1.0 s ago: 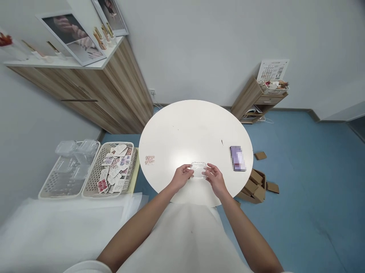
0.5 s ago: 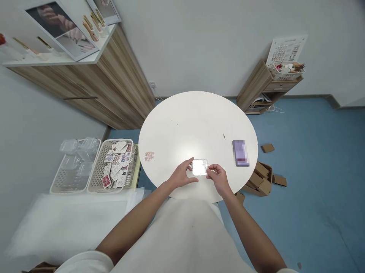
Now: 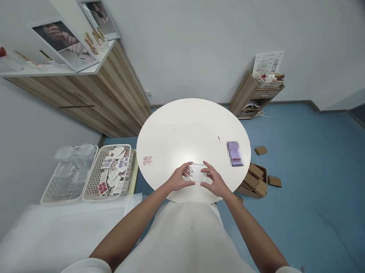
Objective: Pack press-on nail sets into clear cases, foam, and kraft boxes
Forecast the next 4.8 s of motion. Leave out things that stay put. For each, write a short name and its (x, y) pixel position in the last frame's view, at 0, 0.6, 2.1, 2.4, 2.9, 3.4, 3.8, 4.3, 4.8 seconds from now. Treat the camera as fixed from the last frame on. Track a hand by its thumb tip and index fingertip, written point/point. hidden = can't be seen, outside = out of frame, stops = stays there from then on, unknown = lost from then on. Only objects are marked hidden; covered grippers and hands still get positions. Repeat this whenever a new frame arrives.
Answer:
clear hinged plastic case: (198, 173) (196, 183) (195, 178) (198, 175) (197, 174) (199, 167) stops
left hand: (195, 183)/(194, 163) (193, 195)/(193, 171) (191, 187)/(189, 180) (193, 184)/(192, 178) (194, 185)/(192, 179) (196, 178)/(193, 171) (196, 178)/(192, 171) (193, 180)/(188, 174) (169, 183)/(167, 178)
right hand: (203, 185)/(202, 173) (202, 197)/(202, 185) (201, 186)/(202, 177) (201, 183)/(202, 176) (202, 187)/(202, 177) (203, 178)/(203, 170) (203, 178)/(203, 169) (205, 178)/(206, 169) (202, 176)/(204, 165)

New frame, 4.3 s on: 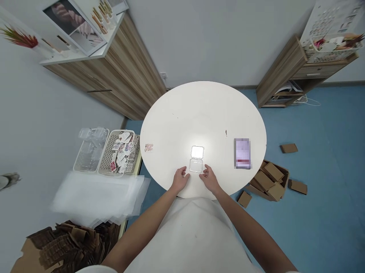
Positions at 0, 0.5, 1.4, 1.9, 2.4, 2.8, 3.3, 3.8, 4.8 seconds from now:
card of pink press-on nails: (149, 148) (149, 148) (149, 149) (150, 148) (153, 154) (172, 166) (194, 171) (196, 167) (195, 170)
left hand: (188, 175)/(186, 167) (164, 173)/(164, 168) (147, 153)/(148, 143) (147, 153)/(148, 144) (149, 158)/(152, 148) (166, 172)/(170, 159) (188, 178)/(191, 164) (190, 173)/(194, 160) (192, 170)/(190, 166)
right hand: (201, 175)/(205, 165) (197, 173)/(202, 162) (153, 154)/(154, 144) (155, 153)/(156, 143) (157, 159)/(160, 148) (175, 173)/(178, 159) (197, 179)/(199, 165) (200, 173)/(200, 163) (198, 177)/(199, 165)

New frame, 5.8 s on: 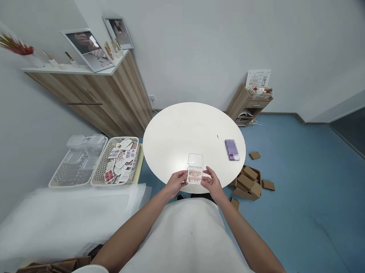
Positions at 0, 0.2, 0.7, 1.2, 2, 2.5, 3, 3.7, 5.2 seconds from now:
clear hinged plastic case: (195, 171) (197, 174) (197, 178) (201, 180) (219, 172) (216, 171) (194, 167) (155, 156) (154, 151)
card of pink press-on nails: (195, 176) (196, 180) (197, 179) (201, 181) (219, 172) (216, 172) (194, 168) (156, 156) (154, 151)
left hand: (189, 174)/(193, 173) (189, 176)/(193, 176) (191, 175)/(192, 175) (192, 176)/(195, 176) (218, 176)/(216, 174) (214, 176)/(208, 170) (194, 175)/(188, 169) (154, 162)/(151, 156) (154, 163)/(152, 158)
right hand: (203, 181)/(206, 167) (205, 170)/(201, 166) (214, 169)/(204, 168) (208, 180)/(207, 174) (227, 173)/(223, 165) (222, 173)/(221, 168) (200, 171)/(200, 164) (159, 160)/(162, 153) (160, 168)/(163, 157)

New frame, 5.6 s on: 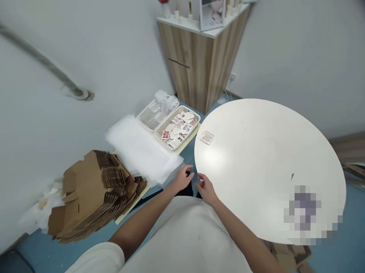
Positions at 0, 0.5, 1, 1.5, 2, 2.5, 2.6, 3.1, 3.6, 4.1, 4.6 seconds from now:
white foam sheet: hidden hidden (133, 154) (136, 151) (138, 147) (136, 160) (139, 161) (177, 173) (232, 196) (242, 185) (241, 179)
left hand: (193, 173)/(193, 167) (156, 177)/(155, 171) (151, 173)/(145, 167) (152, 157)/(145, 157) (145, 157)/(136, 158) (136, 164)/(146, 160) (139, 166)/(149, 161) (189, 192)/(195, 178) (226, 191)/(229, 183) (225, 180)/(221, 171) (227, 181)/(223, 169)
right hand: (197, 185)/(197, 175) (169, 178)/(168, 172) (158, 170)/(158, 164) (155, 158)/(153, 152) (152, 150)/(150, 145) (149, 153)/(148, 147) (156, 158)/(156, 151) (182, 192)/(193, 175) (254, 195)/(247, 189) (261, 193)/(257, 188) (250, 203)/(254, 190)

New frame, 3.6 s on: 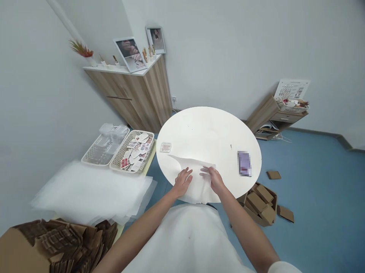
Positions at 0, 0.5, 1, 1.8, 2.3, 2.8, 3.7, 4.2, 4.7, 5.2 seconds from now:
clear hinged plastic case: (165, 148) (165, 148) (165, 148) (165, 148) (165, 148) (165, 148) (202, 164) (206, 175) stops
card of pink press-on nails: (165, 148) (165, 148) (165, 148) (165, 148) (165, 148) (165, 148) (201, 164) (203, 170) (205, 176) (207, 176)
white foam sheet: (196, 178) (205, 169) stops
left hand: (191, 178)/(192, 171) (192, 174)/(187, 169) (193, 173)/(188, 165) (197, 174)/(196, 165) (190, 172)/(190, 162) (160, 156)/(156, 148) (192, 175)/(197, 166) (200, 187)/(201, 178) (200, 185)/(202, 178) (200, 187)/(206, 177)
right hand: (207, 167)/(203, 167) (217, 166)/(215, 165) (215, 179)/(214, 168) (214, 177)/(215, 167) (210, 174)/(213, 165) (166, 158)/(170, 152) (207, 173)/(205, 168) (212, 185)/(209, 178) (211, 188)/(209, 180) (209, 184)/(212, 180)

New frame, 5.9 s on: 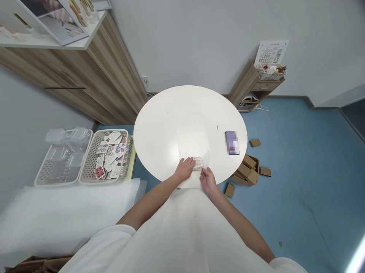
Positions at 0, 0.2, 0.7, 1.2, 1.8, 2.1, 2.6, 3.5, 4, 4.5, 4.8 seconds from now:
clear hinged plastic case: (197, 163) (197, 164) (193, 171) (194, 173) (194, 163) (194, 163) hidden hidden hidden hidden hidden
card of pink press-on nails: (197, 163) (198, 164) (193, 172) (194, 173) hidden hidden hidden hidden hidden hidden hidden
left hand: (190, 169)/(197, 162) (189, 169)/(196, 163) (186, 175)/(193, 167) (186, 175)/(193, 168) (187, 162)/(186, 166) (183, 160)/(182, 163) (195, 171)/(196, 159) (192, 175)/(191, 170) (182, 166)/(182, 165) (180, 164)/(176, 160) (179, 161)/(169, 153)
right hand: (205, 171)/(206, 167) (204, 174)/(211, 164) (202, 175)/(195, 172) (198, 178)/(197, 175) (202, 161)/(199, 158) (200, 158)/(197, 157) (201, 159)/(198, 157) (197, 174)/(194, 171) (197, 167)/(196, 163) (198, 162)/(197, 159) (206, 165)/(208, 156)

